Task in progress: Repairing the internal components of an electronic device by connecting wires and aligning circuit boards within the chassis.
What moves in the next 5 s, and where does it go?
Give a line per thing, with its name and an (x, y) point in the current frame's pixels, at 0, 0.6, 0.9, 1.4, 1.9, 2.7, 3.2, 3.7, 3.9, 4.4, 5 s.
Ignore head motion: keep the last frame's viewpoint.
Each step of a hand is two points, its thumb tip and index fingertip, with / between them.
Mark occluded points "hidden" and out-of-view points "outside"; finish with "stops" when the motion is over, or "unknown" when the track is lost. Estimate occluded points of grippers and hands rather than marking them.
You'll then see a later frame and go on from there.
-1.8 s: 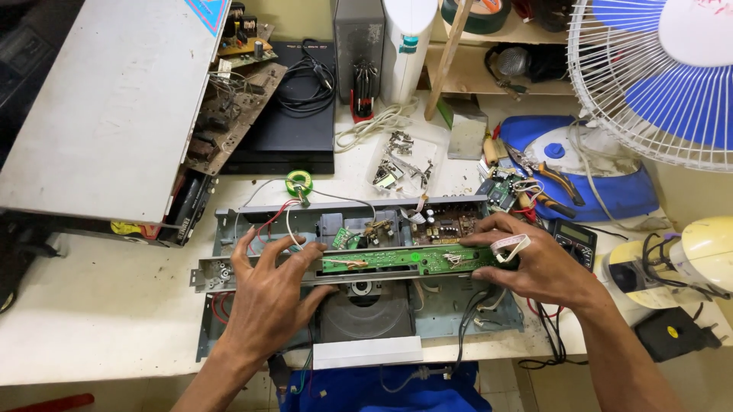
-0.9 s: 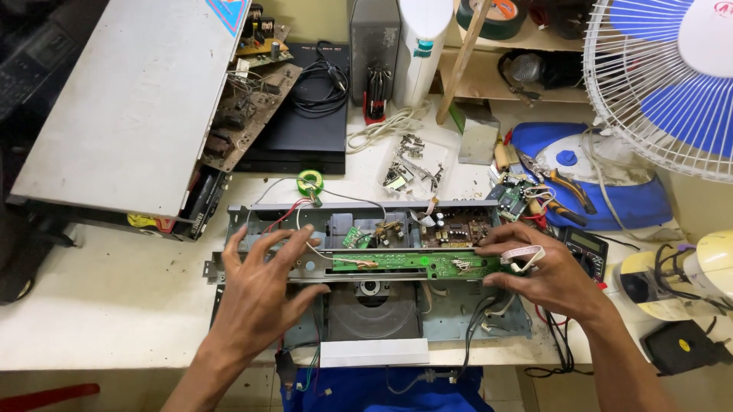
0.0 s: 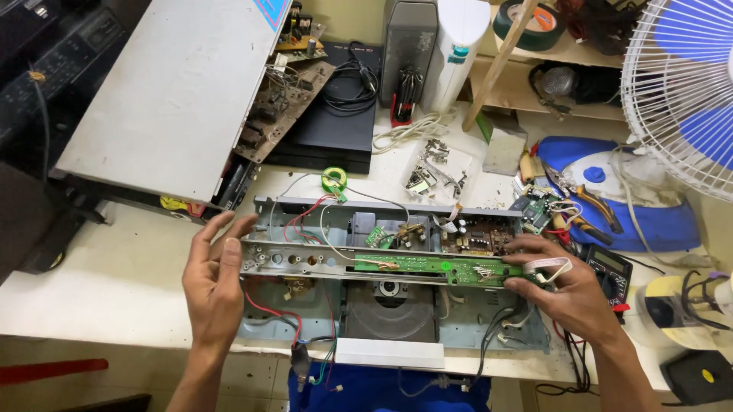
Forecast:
long silver front panel with green circuit board: (387, 267) (411, 261) (441, 252) (450, 252) (455, 252) (453, 247) (452, 248) (451, 249) (449, 249) (446, 249) (442, 248)
left hand: (234, 241)/(231, 213) (244, 245)/(254, 222) (283, 245)/(293, 219) (299, 249)/(304, 220) (309, 253)/(308, 223) (304, 251)/(297, 220) (305, 249)/(297, 217) (305, 249)/(294, 215) (304, 249)/(293, 216) (408, 257)/(413, 242) (416, 267)/(421, 241)
right hand: (509, 284)/(503, 262) (536, 274)/(529, 252) (556, 260)/(555, 240) (555, 258)/(553, 242) (556, 257)/(552, 241) (556, 255)/(551, 243) (557, 256)/(552, 235) (562, 255)/(557, 235) (561, 256)/(557, 234) (564, 255)/(561, 238) (564, 253)/(564, 239)

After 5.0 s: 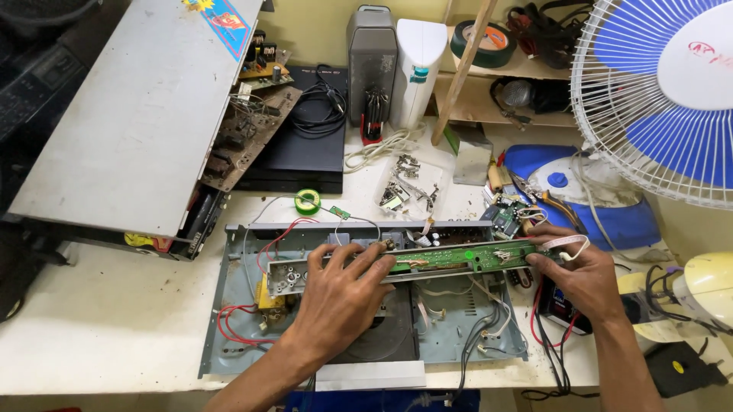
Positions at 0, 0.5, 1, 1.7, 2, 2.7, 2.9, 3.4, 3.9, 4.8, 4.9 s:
tiny circuit board on white wire: (339, 212) (339, 212) (339, 212) (339, 212) (339, 212) (339, 212) (339, 212) (339, 212) (331, 214) (338, 184) (354, 175)
left hand: (388, 286)/(391, 260) (387, 286)/(396, 265) (375, 285)/(384, 279) (375, 281)/(385, 279) (376, 280)/(387, 276) (288, 279)/(278, 255) (291, 281)/(283, 259) (291, 290)/(282, 260) (294, 290)/(283, 259) (301, 289)/(293, 259) (301, 289)/(293, 257)
right hand: (532, 260)/(531, 246) (534, 259)/(531, 242) (560, 260)/(560, 215) (548, 252)/(549, 231) (549, 250)/(549, 233) (551, 250)/(553, 237) (551, 251)/(556, 231) (587, 231)/(601, 217) (329, 240)/(328, 205) (368, 211)/(362, 193) (379, 213)/(371, 188)

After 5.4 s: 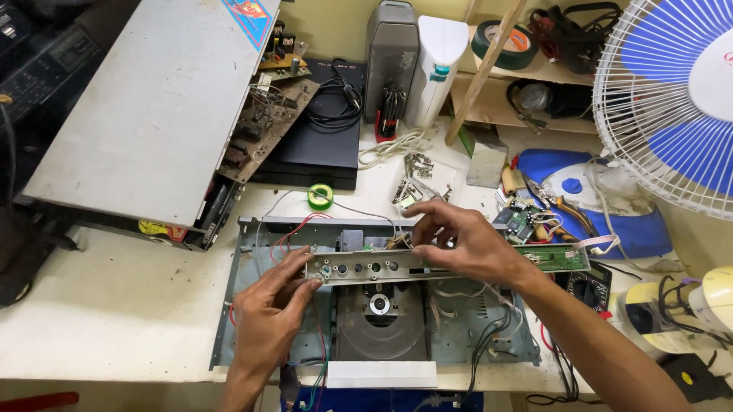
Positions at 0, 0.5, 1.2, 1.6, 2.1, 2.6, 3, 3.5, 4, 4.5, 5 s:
tiny circuit board on white wire: (443, 237) (448, 257) (464, 256) (465, 256) (489, 249) (488, 248) (486, 251) (473, 240) (388, 198) (404, 201) hidden
right hand: (417, 253)/(404, 217) (436, 273)/(433, 258) (448, 266)/(442, 253) (448, 266)/(446, 257) (477, 263)/(470, 248) (480, 262)/(471, 249) (481, 262)/(473, 251) (473, 255)/(463, 240) (383, 223)/(387, 205) (408, 210)/(397, 197) (391, 218)/(400, 220)

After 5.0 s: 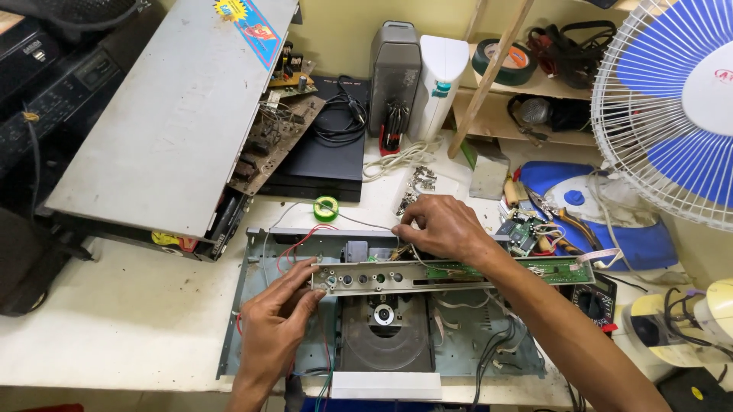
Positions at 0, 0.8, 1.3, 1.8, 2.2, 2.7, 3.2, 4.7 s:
small green and brown circuit board assembly with grey cable: (394, 252) (390, 249) (383, 242) (353, 225) (351, 252) (357, 266) (359, 269) (367, 273)
left hand: (323, 296)/(316, 264) (324, 296)/(317, 264) (326, 296)/(319, 264) (329, 295)/(322, 263) (329, 295)/(318, 265) (328, 295)/(323, 263) (331, 292)/(318, 253) (339, 311)/(321, 260)
right hand: (395, 228)/(404, 231) (380, 223)/(383, 224) (374, 218)/(379, 217) (372, 202)/(374, 203) (376, 228)/(377, 226) (386, 247)/(386, 246) (385, 262)/(387, 255) (394, 266)/(407, 255)

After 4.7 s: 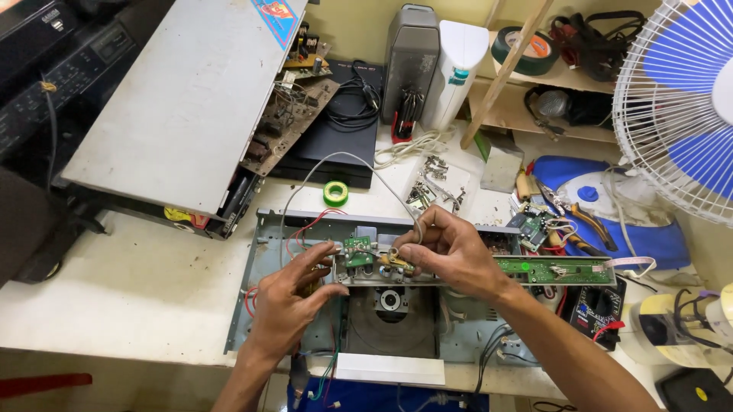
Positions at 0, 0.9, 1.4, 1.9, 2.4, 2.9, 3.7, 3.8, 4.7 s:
small green and brown circuit board assembly with grey cable: (377, 257) (376, 257) (377, 252) (376, 248) (368, 252) (367, 255) (391, 246) (396, 246) (400, 252)
left hand: (346, 294)/(330, 243) (347, 279)/(342, 250) (347, 263)/(352, 247) (353, 269)/(348, 253) (344, 267)/(337, 254) (337, 259)/(335, 250) (370, 251)/(362, 252) (376, 247)/(370, 246) (376, 249)/(375, 239)
right hand: (403, 252)/(417, 242) (402, 244)/(411, 236) (401, 239)/(414, 233) (400, 241)/(411, 231) (391, 249)/(377, 238) (384, 249)/(372, 244) (402, 236)/(393, 226) (403, 241)/(392, 225) (412, 254)/(406, 242)

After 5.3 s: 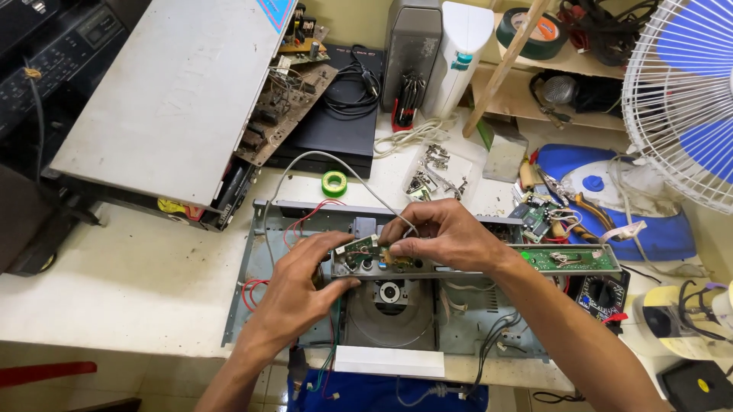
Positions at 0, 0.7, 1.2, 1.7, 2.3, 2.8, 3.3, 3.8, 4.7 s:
small green and brown circuit board assembly with grey cable: (376, 253) (366, 253) (361, 250) (362, 252) (359, 247) (359, 234) (356, 235) (361, 238) (360, 226)
left hand: (355, 284)/(351, 234) (356, 272)/(352, 236) (344, 264)/(345, 237) (339, 260)/(343, 238) (342, 253)/(340, 234) (347, 243)/(343, 222) (346, 240)/(341, 219) (350, 236)/(337, 218) (346, 215)/(341, 197)
right hand: (392, 251)/(386, 242) (377, 256)/(375, 246) (367, 262)/(366, 250) (373, 256)/(369, 248) (383, 242)/(372, 194) (392, 218)/(381, 185) (421, 252)/(412, 212) (451, 278)/(451, 219) (453, 275)/(456, 225)

